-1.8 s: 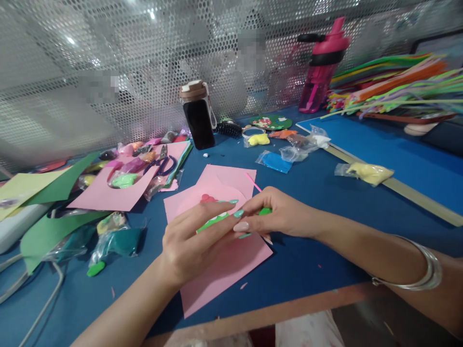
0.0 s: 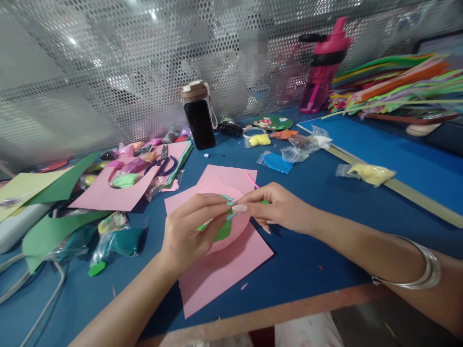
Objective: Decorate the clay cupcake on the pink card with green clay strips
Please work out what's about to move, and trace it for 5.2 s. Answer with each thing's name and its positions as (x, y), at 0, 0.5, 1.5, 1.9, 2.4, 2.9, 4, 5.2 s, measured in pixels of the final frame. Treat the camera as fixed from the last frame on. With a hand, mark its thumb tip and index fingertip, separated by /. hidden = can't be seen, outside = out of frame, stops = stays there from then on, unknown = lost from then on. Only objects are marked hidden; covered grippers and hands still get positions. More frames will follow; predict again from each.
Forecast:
lump of green clay: (265, 201) (264, 206) (264, 208) (265, 206) (268, 214) (265, 211) (266, 207) (266, 203)
left hand: (226, 214)/(235, 211) (238, 225)/(241, 215) (234, 221)/(238, 216) (232, 221)/(236, 216) (231, 225)/(232, 230) (233, 225)/(232, 230) (235, 224)/(243, 211) (227, 212)/(232, 214)
right hand: (233, 211)/(233, 219) (233, 223)/(238, 228) (234, 227)/(240, 232) (234, 223)/(236, 228) (242, 235)/(234, 227) (240, 226)/(235, 226) (238, 227)/(240, 225) (237, 218)/(236, 218)

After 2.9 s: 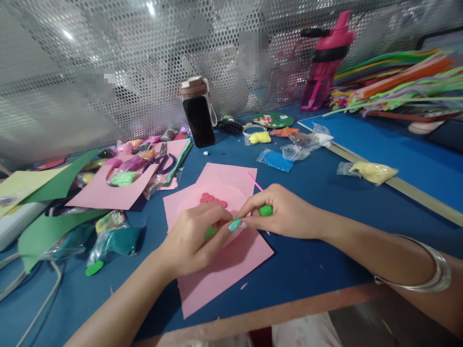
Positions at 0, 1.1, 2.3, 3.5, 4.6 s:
thin green clay strip: hidden (233, 217) (234, 210) (226, 214) (210, 237)
left hand: (233, 225)/(231, 229) (235, 223)/(243, 210) (227, 211)/(232, 213) (213, 214)/(216, 220) (206, 227)/(208, 234)
right hand: (239, 225)/(234, 225) (238, 226)/(240, 224) (237, 217)/(236, 217) (241, 218)/(231, 218) (240, 254)/(230, 263)

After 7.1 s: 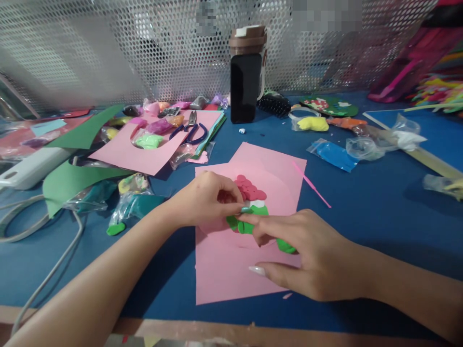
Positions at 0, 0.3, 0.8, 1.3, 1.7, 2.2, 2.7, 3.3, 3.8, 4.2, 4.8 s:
lump of green clay: (287, 246) (288, 242) (302, 240) (299, 237) (299, 236) (299, 236) (343, 208) (351, 212) (327, 196) (325, 190) (268, 238)
plastic bag of teal clay: (136, 206) (136, 206) (136, 206) (136, 206) (136, 206) (136, 206) (136, 206) (136, 206) (136, 206) (136, 206) (147, 208)
left hand: (242, 207)/(241, 210) (225, 162)/(230, 162) (226, 194)/(241, 196) (240, 242)/(248, 206) (238, 245)/(245, 211) (235, 245)/(245, 211) (235, 193)/(252, 188) (333, 219)/(334, 204) (305, 204)/(296, 212) (131, 177)/(144, 166) (128, 219)/(115, 214)
right hand: (259, 263)/(261, 248) (261, 262)/(264, 249) (274, 243)/(281, 259) (272, 233)/(286, 254) (274, 232)/(283, 253) (273, 232)/(285, 253) (328, 179)/(303, 194) (375, 165)/(305, 174) (309, 200)/(291, 217) (308, 198)/(293, 192) (227, 272)/(225, 228)

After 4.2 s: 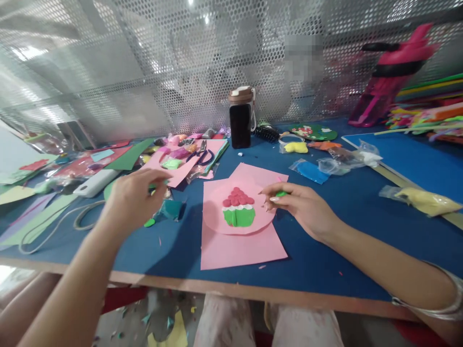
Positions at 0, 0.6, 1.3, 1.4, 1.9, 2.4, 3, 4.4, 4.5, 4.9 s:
lump of green clay: (281, 194) (242, 221) (210, 225) (208, 227) hidden hidden hidden (252, 191) (246, 187) (248, 196)
plastic bag of teal clay: (169, 208) (173, 206) (191, 223) (188, 225) (173, 244) (168, 263) (157, 205) (173, 201) stops
left hand: (166, 186)/(172, 180) (162, 211)/(153, 210) (128, 229)/(136, 216) (133, 233)/(141, 220) (148, 260)/(154, 250) (151, 264)/(162, 257) (129, 228)/(133, 216) (250, 190)/(253, 184) stops
right hand: (270, 199)/(263, 196) (216, 237)/(218, 217) (189, 234)/(188, 208) (186, 236)/(184, 209) (185, 247)/(195, 244) (173, 273)/(197, 267) (148, 213)/(168, 206) (250, 205)/(264, 183) (250, 195)/(258, 193) (248, 206)/(261, 219)

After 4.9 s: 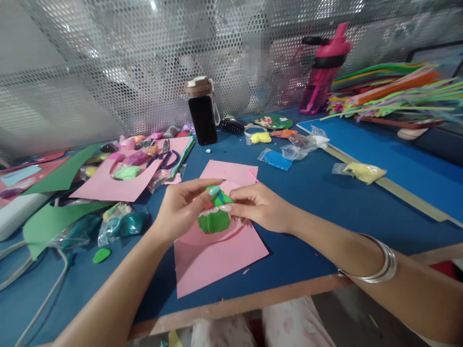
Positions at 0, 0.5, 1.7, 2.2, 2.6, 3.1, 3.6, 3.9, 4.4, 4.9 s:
lump of green clay: (221, 199) (222, 199) (224, 203) (223, 187) (222, 198) (229, 203) (217, 186) (231, 205) (229, 204) (221, 185)
left hand: (219, 189)/(221, 183) (217, 190)/(222, 182) (230, 210)/(234, 189) (212, 194)/(202, 163) (217, 193)/(218, 199) (228, 208)/(233, 196) (206, 183)/(208, 174) (230, 201)/(232, 203) (235, 209)/(233, 187) (208, 192)/(210, 177)
right hand: (221, 210)/(237, 221) (219, 210)/(227, 219) (220, 233)/(216, 219) (233, 190)/(218, 199) (221, 217)/(219, 219) (217, 212)/(214, 220) (224, 208)/(214, 198) (215, 216)/(210, 225) (220, 219)/(214, 218) (237, 187)/(225, 199)

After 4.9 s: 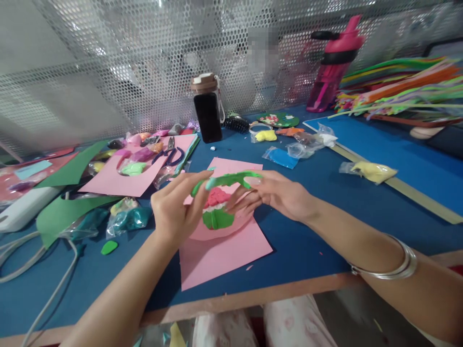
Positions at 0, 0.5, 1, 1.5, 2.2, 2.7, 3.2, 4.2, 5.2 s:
lump of green clay: (227, 180) (240, 196) (233, 199) (217, 182) (229, 187) (228, 191) (234, 206) (232, 195) (227, 194)
left hand: (214, 187)/(216, 172) (235, 204)/(236, 201) (245, 201)/(245, 186) (207, 173)/(208, 167) (216, 183)/(210, 168) (221, 190)/(214, 197) (242, 214)/(246, 195) (221, 193)/(215, 196) (218, 188)/(215, 185)
right hand: (244, 183)/(231, 195) (229, 202)/(225, 216) (226, 225)/(218, 223) (234, 219)/(218, 198) (229, 219)/(218, 205) (232, 184)/(237, 209) (221, 217)/(221, 225) (233, 201)/(233, 215) (227, 237)/(214, 211)

